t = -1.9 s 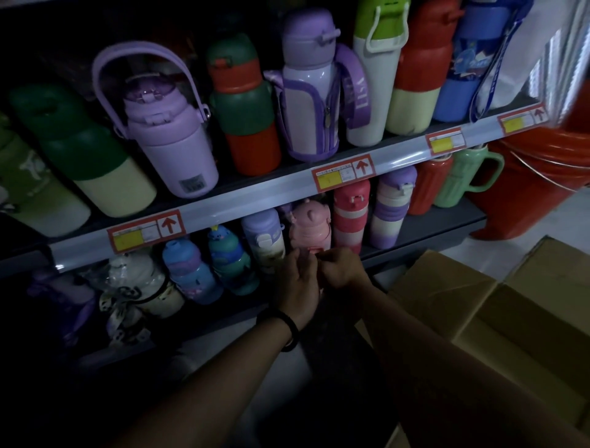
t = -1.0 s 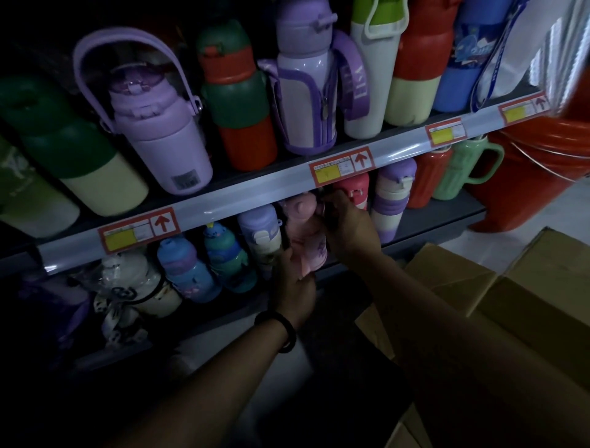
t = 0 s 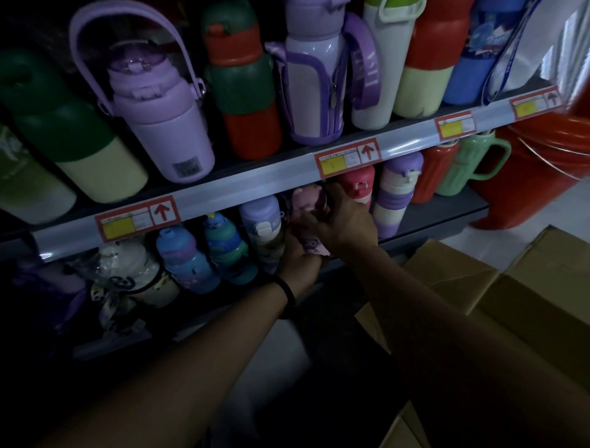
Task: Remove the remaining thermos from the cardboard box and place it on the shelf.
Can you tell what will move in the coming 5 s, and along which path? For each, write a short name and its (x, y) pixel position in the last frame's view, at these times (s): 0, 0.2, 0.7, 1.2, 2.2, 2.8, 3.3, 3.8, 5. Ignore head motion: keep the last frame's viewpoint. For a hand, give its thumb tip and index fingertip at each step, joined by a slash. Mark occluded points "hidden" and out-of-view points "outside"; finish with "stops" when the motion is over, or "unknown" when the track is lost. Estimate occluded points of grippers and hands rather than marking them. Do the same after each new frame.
coral red and white striped thermos: (360, 189) (360, 189) (360, 189) (357, 208) (352, 201) (348, 203) stops
left hand: (319, 248)/(309, 234) (343, 252)/(323, 234) (333, 251)/(318, 228) (356, 255)/(363, 240) (354, 244)/(338, 201) (358, 256)/(335, 223) (348, 254)/(335, 222) (352, 260)/(330, 215) (364, 260)/(331, 216)
right hand: (300, 211)/(322, 182) (302, 204)/(312, 187) (306, 206)/(316, 193) (357, 226)/(373, 215) (338, 216)/(358, 210) (343, 216)/(353, 218) (339, 211)/(360, 211) (339, 214)/(354, 212) (337, 213)/(350, 208)

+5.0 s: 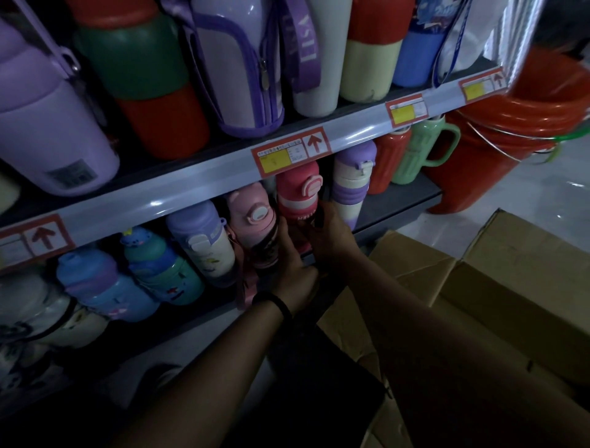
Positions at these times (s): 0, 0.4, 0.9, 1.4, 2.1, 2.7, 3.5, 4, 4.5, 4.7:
purple and white striped thermos: (351, 186) (351, 186) (354, 184) (351, 185) (347, 187) (342, 187) (339, 188) (339, 188) (338, 189) (337, 195)
left hand: (322, 264)/(282, 217) (317, 267)/(287, 227) (366, 246)/(345, 208) (366, 241)/(331, 195) (361, 253)/(330, 204) (359, 255)/(331, 206) (354, 254)/(326, 207) (351, 254)/(321, 204) (352, 260)/(311, 225) (342, 268)/(316, 247)
right hand: (287, 214)/(303, 206) (293, 221)/(306, 215) (355, 211)/(372, 190) (349, 203)/(357, 177) (338, 209)/(351, 189) (327, 212)/(343, 192) (327, 216)/(345, 200) (326, 215)/(345, 199) (323, 216)/(345, 204) (329, 223)/(352, 210)

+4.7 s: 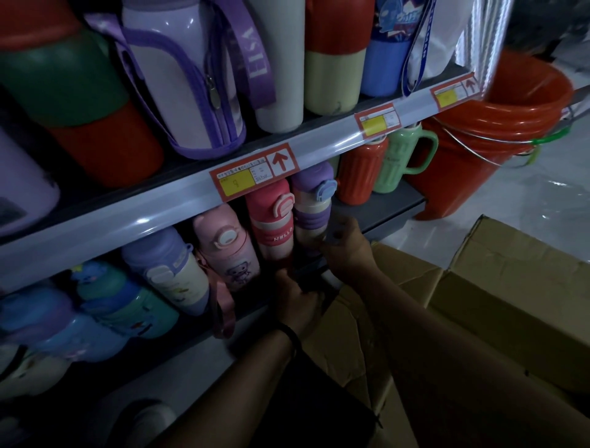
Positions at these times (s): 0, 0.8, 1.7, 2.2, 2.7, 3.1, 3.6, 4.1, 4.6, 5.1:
left hand: (322, 288)/(296, 265) (229, 259)/(227, 249) unknown
right hand: (308, 240)/(332, 223) (216, 214)/(229, 231) outside unknown

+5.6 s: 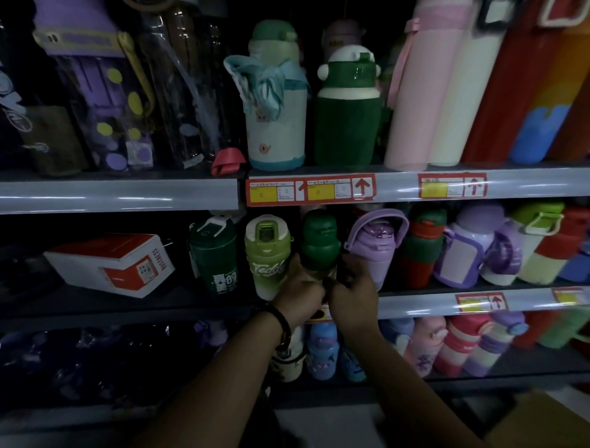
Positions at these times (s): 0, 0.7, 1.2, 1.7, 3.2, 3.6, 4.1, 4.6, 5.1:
left hand: (321, 290)/(315, 252) (327, 294)/(305, 245) (321, 290)/(299, 242) (334, 290)/(308, 248) (329, 291)/(317, 258) (327, 296)/(305, 249) (330, 294)/(318, 267) (335, 297)/(320, 268) (377, 279)/(365, 245)
right hand: (333, 282)/(332, 262) (329, 279)/(329, 254) (333, 283)/(331, 256) (333, 280)/(335, 257) (346, 269)/(346, 269) (347, 269)/(344, 270) (327, 270)/(336, 272) (335, 275)/(337, 277) (399, 252)/(410, 244)

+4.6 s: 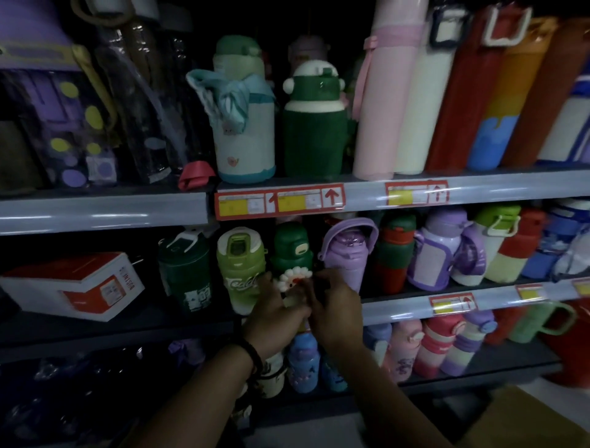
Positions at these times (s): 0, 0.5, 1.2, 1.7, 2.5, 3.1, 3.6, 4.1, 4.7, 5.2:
lilac thermos with arched handle and strap: (347, 260) (348, 263) (347, 262) (353, 256) (374, 290) (373, 297) (372, 301) (359, 287) (357, 271) (347, 265)
left hand: (311, 308)/(295, 279) (351, 287)/(338, 253) (341, 294)/(333, 243) (347, 288)/(335, 238) (358, 297)/(350, 263) (347, 265)/(342, 231) (363, 254)/(353, 222) (369, 277)/(342, 227) (371, 281)/(353, 227) (348, 279)/(327, 225)
right hand: (311, 284)/(314, 287) (372, 259)/(382, 250) (327, 269)/(365, 259) (343, 256)/(374, 248) (385, 278)/(391, 261) (395, 278)/(375, 271) (391, 278)/(366, 275) (381, 266)/(365, 274) (357, 276)/(367, 241) (350, 268)/(364, 242)

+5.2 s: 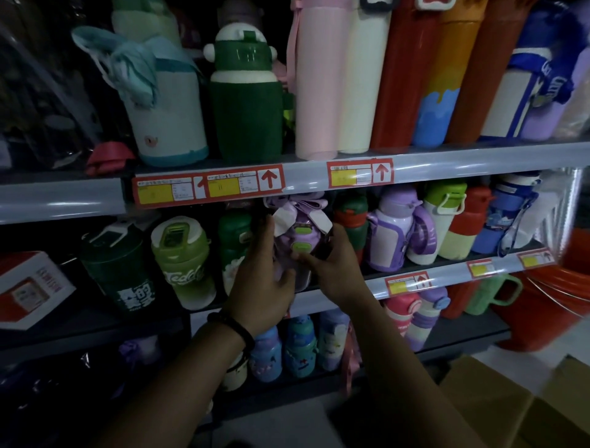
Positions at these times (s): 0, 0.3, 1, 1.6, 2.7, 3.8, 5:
green and red banded thermos: (350, 227) (350, 227) (350, 227) (350, 227) (354, 231) (382, 227) (381, 231)
left hand: (293, 267)/(270, 211) (295, 272)/(277, 221) (304, 275)/(302, 236) (304, 270)/(289, 220) (338, 281)/(328, 260) (355, 263)/(338, 211) (353, 275)/(342, 240)
right hand: (299, 254)/(315, 226) (294, 254)/(309, 225) (307, 255)/(312, 228) (286, 248)/(312, 219) (344, 231)/(350, 230) (347, 241)/(372, 240) (352, 245)/(366, 229)

